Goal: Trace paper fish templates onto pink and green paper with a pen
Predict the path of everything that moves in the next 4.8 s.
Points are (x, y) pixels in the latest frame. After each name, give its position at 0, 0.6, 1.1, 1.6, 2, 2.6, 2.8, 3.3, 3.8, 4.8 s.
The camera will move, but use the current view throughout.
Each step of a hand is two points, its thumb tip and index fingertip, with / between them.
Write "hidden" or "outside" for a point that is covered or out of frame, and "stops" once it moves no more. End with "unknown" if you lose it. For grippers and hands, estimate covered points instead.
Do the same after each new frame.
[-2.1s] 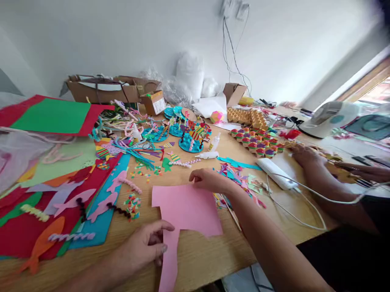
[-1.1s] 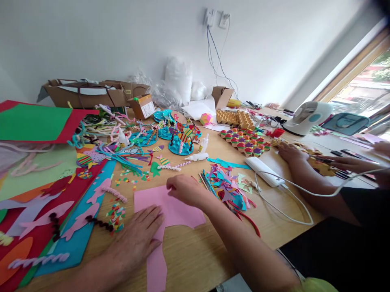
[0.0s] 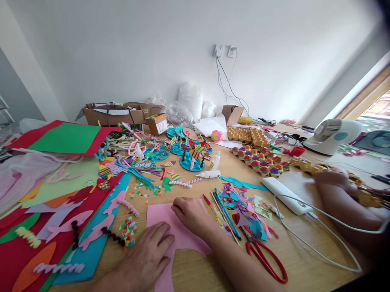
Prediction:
pink paper sheet: (175, 230) (175, 230) (181, 229) (174, 225) (174, 255) (163, 246) (164, 239) (176, 242) (178, 234) (187, 238)
left hand: (160, 254)/(175, 240) (161, 251)/(174, 240) (163, 247)/(174, 247) (173, 207)/(180, 197) (161, 214)/(151, 209) (160, 220)/(162, 197) (161, 212)/(172, 194) (169, 213)/(184, 211) (172, 198)/(176, 192) (182, 285)/(196, 249)
right hand: (175, 207)/(174, 211) (176, 211)/(174, 211) (188, 208)/(186, 206) (192, 223)/(185, 220) (215, 186)/(202, 192) (205, 248)/(210, 255) (218, 271)/(221, 287) (213, 233)/(217, 236) (219, 243)/(210, 236) (219, 264)/(214, 267)

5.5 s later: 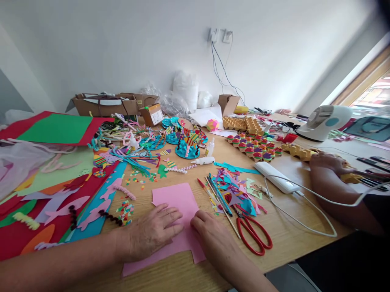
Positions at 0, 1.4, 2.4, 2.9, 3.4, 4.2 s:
left hand: (172, 235)/(183, 229) (107, 158)/(107, 155) unknown
right hand: (200, 228)/(192, 233) (206, 238)/(197, 243) unknown

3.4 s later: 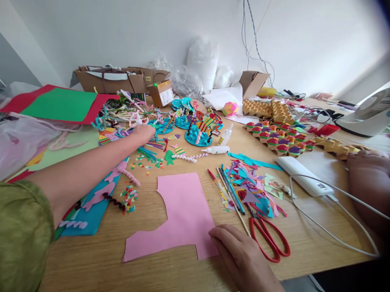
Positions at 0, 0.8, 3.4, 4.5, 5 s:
white paper fish template: hidden (159, 151) (160, 216) (152, 209) (149, 239)
left hand: (156, 138)/(156, 133) (160, 148)/(156, 150) (154, 210)/(154, 214) (140, 213)/(142, 219) (125, 249)/(132, 256)
right hand: (217, 237)/(206, 240) (190, 180)/(188, 164) (174, 153)/(172, 157) (162, 217)/(154, 210) (159, 241)/(152, 237)

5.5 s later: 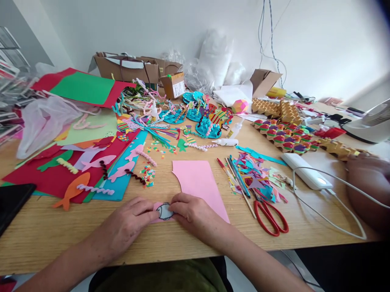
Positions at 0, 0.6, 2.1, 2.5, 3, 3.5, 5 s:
white paper fish template: (165, 212) (164, 213) (182, 207) (209, 196) (212, 201) (217, 208) (206, 213)
left hand: (152, 215)/(165, 216) (150, 215)/(161, 219) (146, 215)/(161, 217) (149, 220)/(165, 219) (178, 217)/(192, 219) (194, 214)/(207, 216) (182, 213)/(199, 215)
right hand: (174, 213)/(169, 217) (180, 210)/(175, 211) (194, 213)/(191, 210) (221, 202)/(217, 202) (220, 214)/(216, 208) (218, 221)/(218, 219) (210, 213)/(202, 207)

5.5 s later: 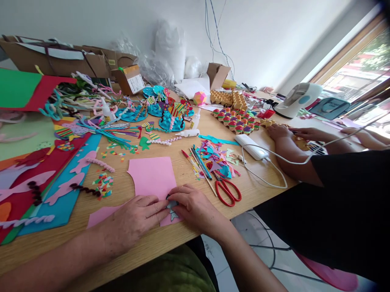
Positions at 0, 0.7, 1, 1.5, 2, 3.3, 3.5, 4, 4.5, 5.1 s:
red-capped pen: (190, 161) (190, 161) (190, 161) (190, 161) (190, 161) (190, 161) (190, 161) (185, 149) (189, 170) (187, 168)
left hand: (156, 214)/(170, 212) (154, 218)/(171, 216) (154, 217)/(170, 216) (157, 218)/(170, 216) (155, 215)/(171, 213) (162, 213)/(170, 215) stops
right hand: (173, 207)/(166, 205) (175, 201)/(167, 202) (176, 202)/(167, 202) (176, 205)/(168, 204) (177, 206)/(168, 203) (179, 195)/(174, 196) (191, 167)/(188, 167) (190, 156)/(181, 152) (187, 165)/(181, 161) (205, 162)/(202, 164)

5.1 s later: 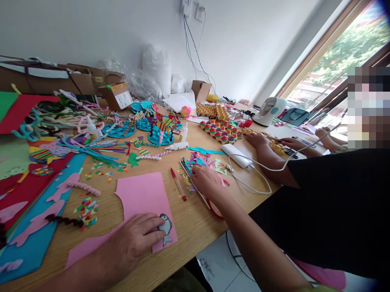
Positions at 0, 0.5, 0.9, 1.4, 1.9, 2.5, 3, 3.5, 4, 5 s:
clear pen with black tip: hidden hidden hidden (188, 163) (201, 139) (198, 200) (199, 216) (196, 218) (196, 220) (187, 213)
left hand: (156, 235)/(168, 237) (157, 236)/(167, 236) (158, 236)/(167, 236) (158, 235)/(167, 236) (157, 238)/(167, 235) (155, 237)/(166, 236) (158, 237)/(170, 229) stops
right hand: (195, 175)/(193, 176) (192, 173)/(190, 174) (191, 173)/(190, 175) (192, 167)/(191, 172) (200, 147)/(202, 139) (180, 198)/(185, 200) (179, 217)/(178, 219) (178, 221)/(178, 224) (178, 222)/(178, 225) (169, 214)/(168, 217)

